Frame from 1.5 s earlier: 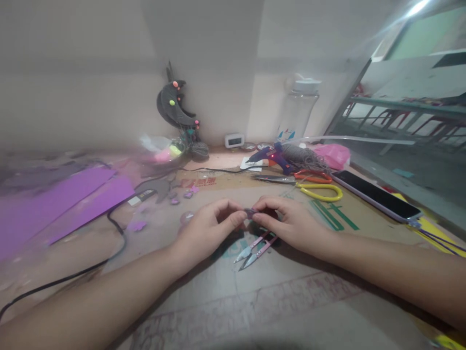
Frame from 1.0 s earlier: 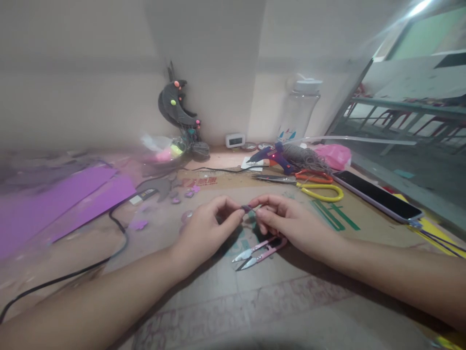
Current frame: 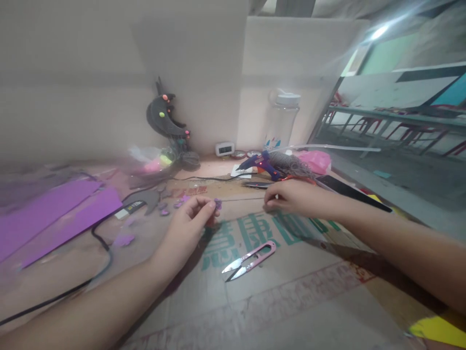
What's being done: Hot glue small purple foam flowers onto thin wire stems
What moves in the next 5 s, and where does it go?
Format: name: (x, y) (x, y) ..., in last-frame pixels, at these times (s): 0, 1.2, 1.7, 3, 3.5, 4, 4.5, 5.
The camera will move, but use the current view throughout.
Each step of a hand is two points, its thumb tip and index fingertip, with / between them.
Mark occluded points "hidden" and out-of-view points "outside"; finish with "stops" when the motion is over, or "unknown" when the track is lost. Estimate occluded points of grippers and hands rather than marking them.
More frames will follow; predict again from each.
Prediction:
small purple foam flower: (218, 204) (225, 211) (226, 212) (236, 227) (236, 231) (247, 245) (223, 210) (210, 200)
thin grey wire stem: (242, 199) (254, 210) (254, 211) (247, 207) (251, 209) hidden hidden hidden
large scissors with orange and yellow handles: (268, 187) (268, 187) (288, 189) (253, 199) (250, 203) (245, 214) stops
left hand: (218, 202)/(215, 210) (225, 208)/(220, 217) (225, 209)/(220, 218) (235, 220)/(234, 228) (237, 221)/(232, 230) (245, 241)/(243, 247) (223, 205)/(222, 211) (207, 195)/(209, 200)
right hand: (270, 205)/(269, 209) (319, 181)/(317, 187) (313, 181)/(316, 184) (282, 173)/(297, 194) (274, 181)/(290, 200) (267, 196)/(278, 213) (266, 201)/(283, 217) (269, 192)/(286, 207)

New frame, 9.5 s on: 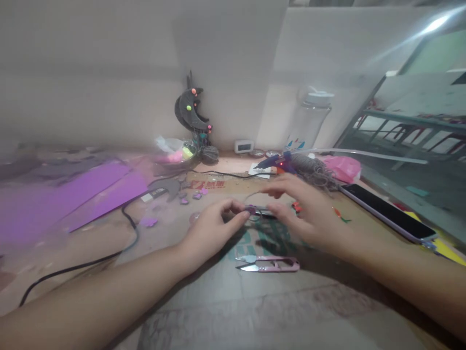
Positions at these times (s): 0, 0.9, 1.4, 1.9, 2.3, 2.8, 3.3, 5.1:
thin grey wire stem: (255, 193) (262, 193) (264, 193) (266, 194) (267, 194) (264, 195) (262, 195) hidden
blue hot glue gun: (280, 162) (280, 162) (280, 162) (281, 162) (301, 156) (302, 210) (300, 213) (296, 217)
right hand: (272, 209)/(265, 198) (258, 211)/(262, 224) (290, 167)/(299, 173) (286, 174)/(289, 159) (292, 168)/(293, 168) (286, 219)/(282, 214) (283, 224)/(288, 221) (279, 226)/(292, 227)

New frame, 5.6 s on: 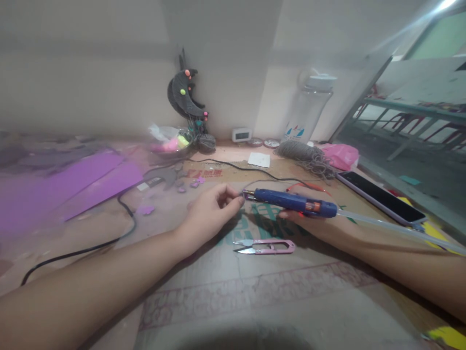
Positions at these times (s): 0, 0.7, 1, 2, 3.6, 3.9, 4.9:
small purple foam flower: (245, 195) (245, 195) (244, 194) (242, 192) (241, 187) stops
thin grey wire stem: (262, 181) (262, 180) (262, 181) (262, 180) (262, 179) (254, 179) (251, 189)
blue hot glue gun: (293, 202) (293, 201) (292, 200) (291, 201) hidden (274, 147) (274, 147)
left hand: (243, 199)/(237, 204) (243, 198)/(237, 203) (243, 198)/(236, 202) (241, 195)/(235, 201) (237, 189)/(233, 196) stops

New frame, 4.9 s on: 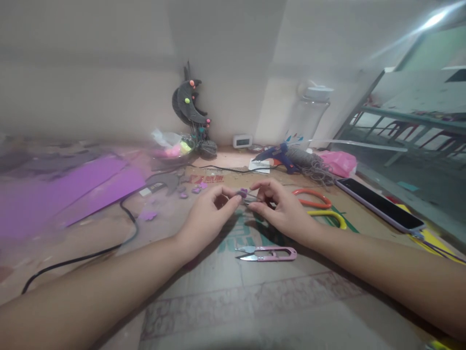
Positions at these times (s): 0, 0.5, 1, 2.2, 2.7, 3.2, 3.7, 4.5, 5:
small purple foam flower: (243, 193) (246, 197) (248, 199) (247, 199) (245, 199) (246, 200) (246, 199) (248, 205) (249, 202)
left hand: (240, 197)/(236, 202) (243, 201)/(238, 206) (246, 203)/(240, 206) (245, 199)/(246, 205) (243, 198)/(244, 203) (245, 199)/(244, 206) (245, 199)/(246, 205) (248, 205)/(247, 213) (250, 203)/(251, 205)
right hand: (248, 203)/(250, 192) (254, 194)/(252, 202) (252, 197)/(251, 203) (252, 197)/(250, 201) (253, 198)/(252, 194) (253, 198)/(252, 203) (259, 197)/(249, 192) (252, 199)/(251, 204) (249, 194)/(252, 200)

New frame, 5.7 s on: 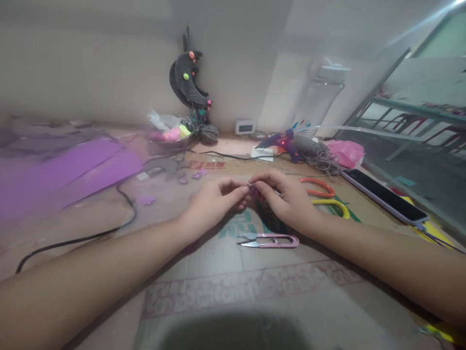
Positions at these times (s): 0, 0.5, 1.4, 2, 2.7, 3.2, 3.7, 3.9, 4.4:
left hand: (252, 190)/(253, 196) (249, 187)/(251, 191) (249, 188)/(249, 191) (248, 188)/(247, 193) (247, 187)/(242, 192) (249, 186)/(243, 191) (251, 190)/(247, 196) (251, 192)/(251, 194) (250, 190)/(245, 195)
right hand: (258, 184)/(251, 185) (254, 188)/(248, 184) (251, 188)/(252, 189) (250, 189)/(250, 187) (254, 186)/(258, 196) (253, 189)/(257, 202) (253, 188)/(251, 192) stops

